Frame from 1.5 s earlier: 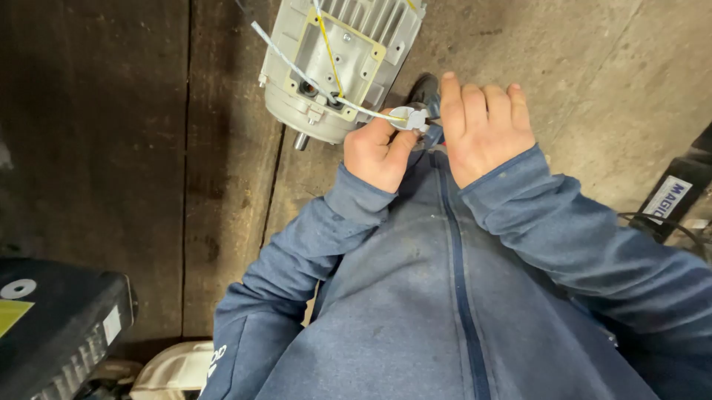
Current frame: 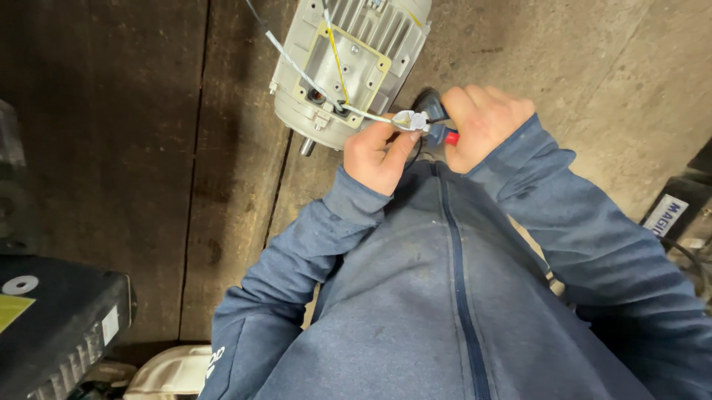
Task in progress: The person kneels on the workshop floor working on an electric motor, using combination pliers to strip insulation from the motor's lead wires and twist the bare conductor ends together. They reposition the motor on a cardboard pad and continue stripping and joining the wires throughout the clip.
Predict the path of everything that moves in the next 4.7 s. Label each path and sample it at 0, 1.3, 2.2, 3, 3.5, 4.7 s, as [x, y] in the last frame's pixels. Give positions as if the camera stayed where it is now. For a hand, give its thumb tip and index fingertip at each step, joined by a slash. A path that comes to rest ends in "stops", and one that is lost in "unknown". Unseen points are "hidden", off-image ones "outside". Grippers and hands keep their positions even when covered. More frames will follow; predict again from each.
red and blue cutting pliers: [434, 122] [479, 159] [423, 132] [420, 127] [422, 126] [426, 121]
black lead wire with white sleeve: [376, 118] [396, 126] [374, 119] [373, 117] [372, 117] [372, 110]
left hand: [413, 133]/[413, 122] [402, 147]/[408, 120] [396, 140]/[387, 90] [403, 136]/[392, 88] [402, 134]/[395, 90] [402, 130]/[395, 91]
right hand: [450, 126]/[456, 114] [469, 198]/[454, 184] [459, 148]/[435, 100] [448, 138]/[431, 86] [451, 136]/[432, 91] [435, 125]/[443, 110]

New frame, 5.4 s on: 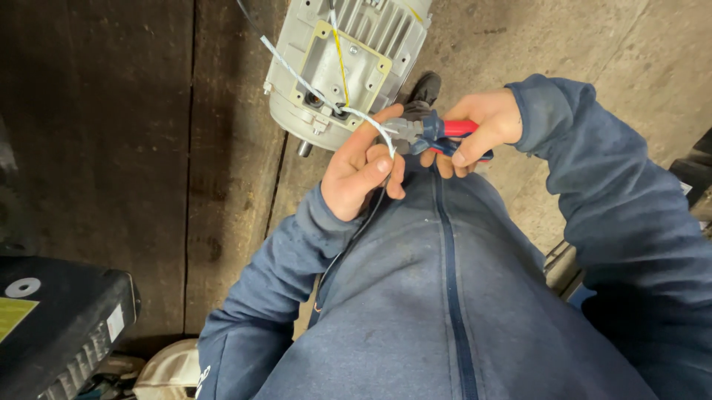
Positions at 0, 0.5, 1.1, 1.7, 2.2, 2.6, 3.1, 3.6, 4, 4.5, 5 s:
red and blue cutting pliers: [436, 134] [452, 132] [470, 121] [413, 102] [419, 103] [478, 60] [402, 145] [378, 154] [361, 157] stops
black lead wire with white sleeve: [387, 140] [389, 143] [381, 125] [380, 118] [384, 122] [381, 131] [363, 132] [353, 133] [342, 136] [337, 139] [336, 139]
left hand: [390, 159]/[397, 108] [383, 164]/[392, 121] [388, 144]/[382, 126] [387, 137]/[395, 124] [385, 144]/[393, 127] [382, 153]/[392, 135] [376, 151]/[380, 130] [379, 155]/[382, 144] [375, 155]/[376, 145] stops
right hand: [458, 162]/[431, 162] [480, 156]/[459, 119] [467, 151]/[457, 115] [439, 108]/[410, 70] [446, 102]/[418, 69] [468, 101]/[458, 57] [427, 159]/[409, 116] [408, 167]/[387, 125] [394, 163]/[379, 126] [394, 161]/[379, 127] [390, 146]/[380, 131]

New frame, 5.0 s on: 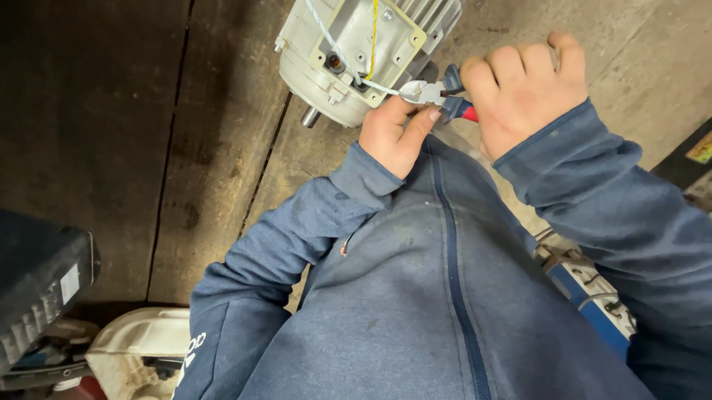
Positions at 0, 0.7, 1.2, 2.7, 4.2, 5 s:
red and blue cutting pliers: [448, 96] [456, 88] [530, 52] outside stops
black lead wire with white sleeve: [387, 90] [391, 89] [422, 106] [552, 54] [453, 79] [451, 70]
black lead wire with yellow sleeve: [375, 29] [375, 29] [375, 29] [375, 29] [451, 88] [495, 69]
left hand: [434, 112]/[433, 103] [439, 113]/[440, 108] [447, 126]/[454, 116] [569, 145]/[560, 127] [461, 93]/[465, 50] [463, 79]/[472, 60]
right hand: [482, 91]/[475, 70] [494, 96]/[488, 70] [521, 104]/[515, 48] outside [488, 107]/[489, 95] [532, 54]/[533, 44]

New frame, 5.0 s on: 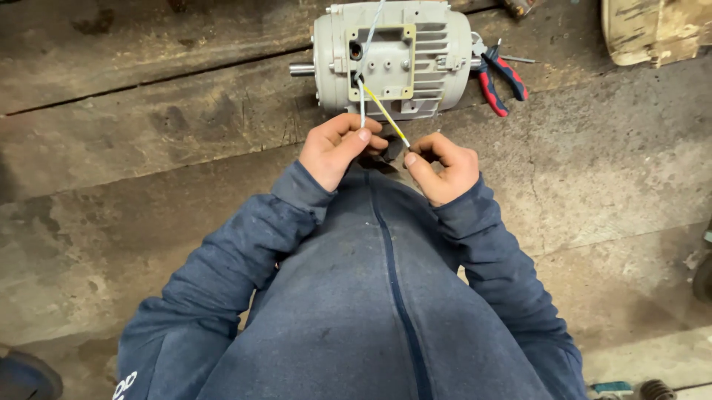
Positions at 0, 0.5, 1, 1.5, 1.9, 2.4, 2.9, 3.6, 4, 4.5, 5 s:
red and blue cutting pliers: [493, 71] [493, 71] [493, 71] [493, 71] [493, 71] [493, 71] [493, 71] [493, 71] [493, 71] [493, 71] [538, 74]
black lead wire with white sleeve: [363, 120] [365, 128] [373, 137] [375, 144] [373, 152] [435, 90] [381, 79] outside outside [502, 3] [518, 25]
black lead wire with yellow sleeve: [400, 136] [396, 140] [459, 118] stops
left hand: [365, 133]/[377, 128] [361, 143]/[362, 143] [369, 144]/[370, 138] [376, 162]/[382, 153] [368, 157]/[369, 153] [352, 105]/[345, 98] [356, 99]/[340, 80] [407, 62]/[393, 61] [426, 59]/[413, 59] [426, 68]/[414, 62] [421, 76]/[414, 64]
right hand: [410, 156]/[414, 152] [400, 167]/[406, 157] [361, 181]/[370, 165] [369, 172]/[368, 170] [383, 177]/[376, 182] [466, 100]/[437, 109] [394, 74]/[397, 75] outside/[451, 3] [460, 5]/[456, 20] [587, 28]/[594, 16] [548, 89]/[571, 70]

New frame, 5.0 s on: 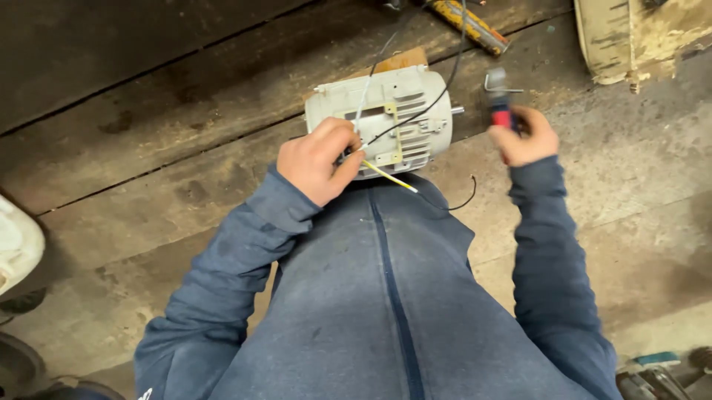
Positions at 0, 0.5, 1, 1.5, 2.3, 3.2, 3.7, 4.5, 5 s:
red and blue cutting pliers: [501, 109] [453, 153] [424, 116] [412, 105] [413, 105] [448, 165] [436, 160] [476, 115] [428, 217]
black lead wire with white sleeve: [436, 100] [424, 100] [401, 93] [379, 111] [367, 127] [418, 132] [420, 124] [260, 179] [262, 182]
left hand: [361, 155]/[354, 148] [354, 146]/[348, 139] [348, 139]/[348, 129] [351, 137]/[345, 129] [352, 137]/[346, 132] [275, 82]/[268, 80] [355, 167]/[357, 156] [307, 174]/[316, 165] [390, 234]/[397, 197]
right hand: [498, 130]/[517, 110] [445, 168]/[451, 137] [427, 116]/[417, 82] [420, 91]/[407, 69] [424, 88]/[437, 86] [424, 174]/[427, 151] [402, 171]/[398, 157] [474, 137]/[449, 122] [428, 242]/[427, 231]

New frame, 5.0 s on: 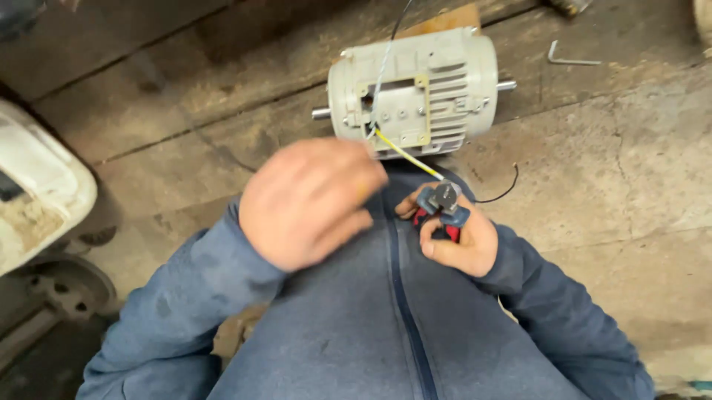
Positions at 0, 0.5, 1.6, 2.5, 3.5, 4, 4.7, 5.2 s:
red and blue cutting pliers: [442, 208] [466, 192] [468, 108] [473, 91] [410, 118] [379, 119] stops
black lead wire with white sleeve: [228, 156] [228, 156] [381, 130] [391, 104] [339, 134] [333, 142] [340, 144] [339, 139]
left hand: [371, 234]/[384, 195] [314, 124]/[332, 115] [382, 138]/[379, 129] [371, 136]/[381, 115] [351, 133]/[340, 112] [354, 141]/[342, 130] [359, 138]/[346, 133] [353, 132]/[341, 128]
right hand: [427, 242]/[427, 231] [441, 181]/[448, 164] [420, 117]/[428, 109] [442, 110]/[450, 84] [426, 94]/[412, 74] [392, 100]/[383, 75] [396, 93]/[387, 70] [395, 95]/[399, 79]

